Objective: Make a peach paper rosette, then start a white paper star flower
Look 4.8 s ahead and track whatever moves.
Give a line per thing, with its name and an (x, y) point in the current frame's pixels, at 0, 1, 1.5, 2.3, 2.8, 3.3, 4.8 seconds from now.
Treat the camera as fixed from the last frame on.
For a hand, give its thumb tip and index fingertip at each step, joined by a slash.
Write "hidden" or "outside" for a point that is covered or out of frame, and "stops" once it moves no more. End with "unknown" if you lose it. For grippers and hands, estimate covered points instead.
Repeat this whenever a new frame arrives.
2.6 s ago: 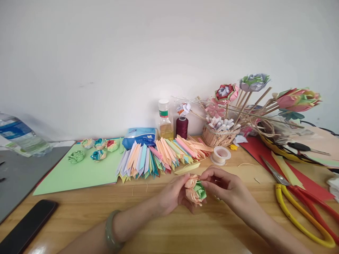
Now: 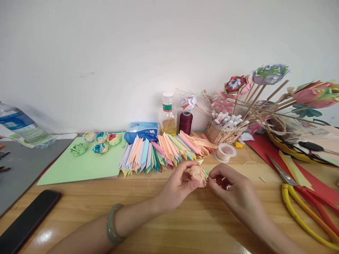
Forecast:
right hand: (210, 178)/(211, 183) (208, 173)/(208, 184) (211, 178)/(209, 181) (211, 178)/(208, 181) (204, 175)/(207, 181) (206, 172)/(206, 179) (206, 181)/(208, 187)

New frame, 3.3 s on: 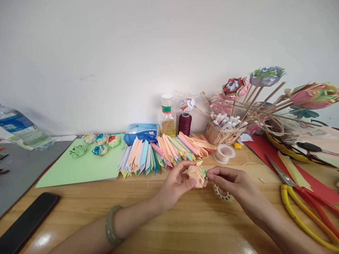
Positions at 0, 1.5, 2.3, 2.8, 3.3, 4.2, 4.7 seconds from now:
left hand: (199, 180)/(196, 166) (203, 187)/(199, 170) (202, 186)/(200, 170) (202, 185)/(199, 168) (188, 166)/(199, 164) (187, 166)/(202, 168) (187, 166)/(202, 170)
right hand: (205, 174)/(205, 180) (205, 182)/(208, 188) (205, 183)/(207, 191) (205, 180)/(205, 189) (223, 173)/(221, 173) (216, 189)/(208, 181) (214, 186)/(207, 182)

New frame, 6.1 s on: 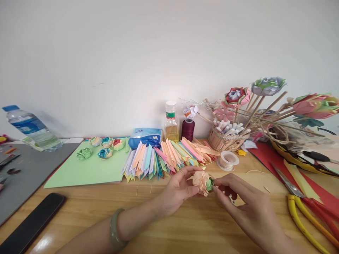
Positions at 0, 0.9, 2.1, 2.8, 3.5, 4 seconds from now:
left hand: (202, 191)/(202, 172) (200, 184)/(207, 175) (194, 185)/(202, 173) (195, 184)/(199, 171) (194, 189)/(202, 175) (198, 191)/(203, 176)
right hand: (216, 187)/(214, 190) (217, 197)/(212, 203) (209, 191)/(204, 194) (208, 188)/(201, 189) (208, 190)/(210, 205) (206, 193)/(206, 202)

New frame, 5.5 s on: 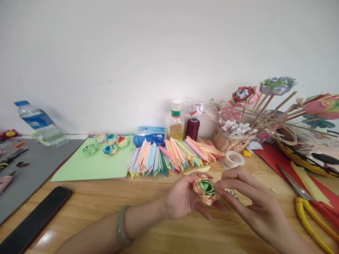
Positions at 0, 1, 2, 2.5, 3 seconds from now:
peach paper rosette with green center: (206, 190) (208, 201) (207, 204) (206, 203) (206, 205)
left hand: (198, 175)/(211, 178) (202, 178)/(212, 193) (204, 181)/(210, 197) (204, 178)/(213, 195) (207, 183)/(214, 196)
right hand: (220, 188)/(214, 186) (215, 192)/(212, 197) (215, 200)/(216, 210) (223, 200)/(217, 201) (216, 203)/(219, 212)

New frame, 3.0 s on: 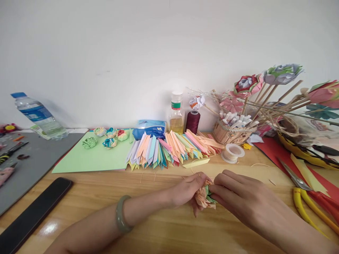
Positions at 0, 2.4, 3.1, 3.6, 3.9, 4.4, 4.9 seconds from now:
right hand: (215, 192)/(218, 201) (230, 200)/(210, 188) (232, 199)/(218, 200) (227, 196)/(215, 197) (222, 194)/(215, 197) (227, 196)/(213, 195) (223, 194)/(213, 194)

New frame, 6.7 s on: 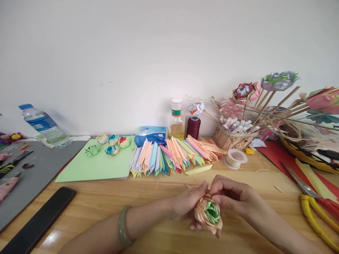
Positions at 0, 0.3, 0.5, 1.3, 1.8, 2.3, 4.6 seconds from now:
peach paper rosette with green center: (209, 213) (206, 213) (206, 215) (207, 202) (212, 189) (204, 203) (96, 158)
left hand: (205, 177)/(220, 219) (202, 174)/(222, 216) (202, 174)/(220, 219) (204, 174)/(215, 193) (191, 163)/(212, 173) (206, 233)/(205, 194) (87, 162)/(78, 156)
right hand: (215, 196)/(217, 201) (214, 221)/(206, 200) (211, 220)/(203, 213) (207, 204)/(201, 200) (208, 197)/(204, 177) (209, 207)/(209, 175) unknown

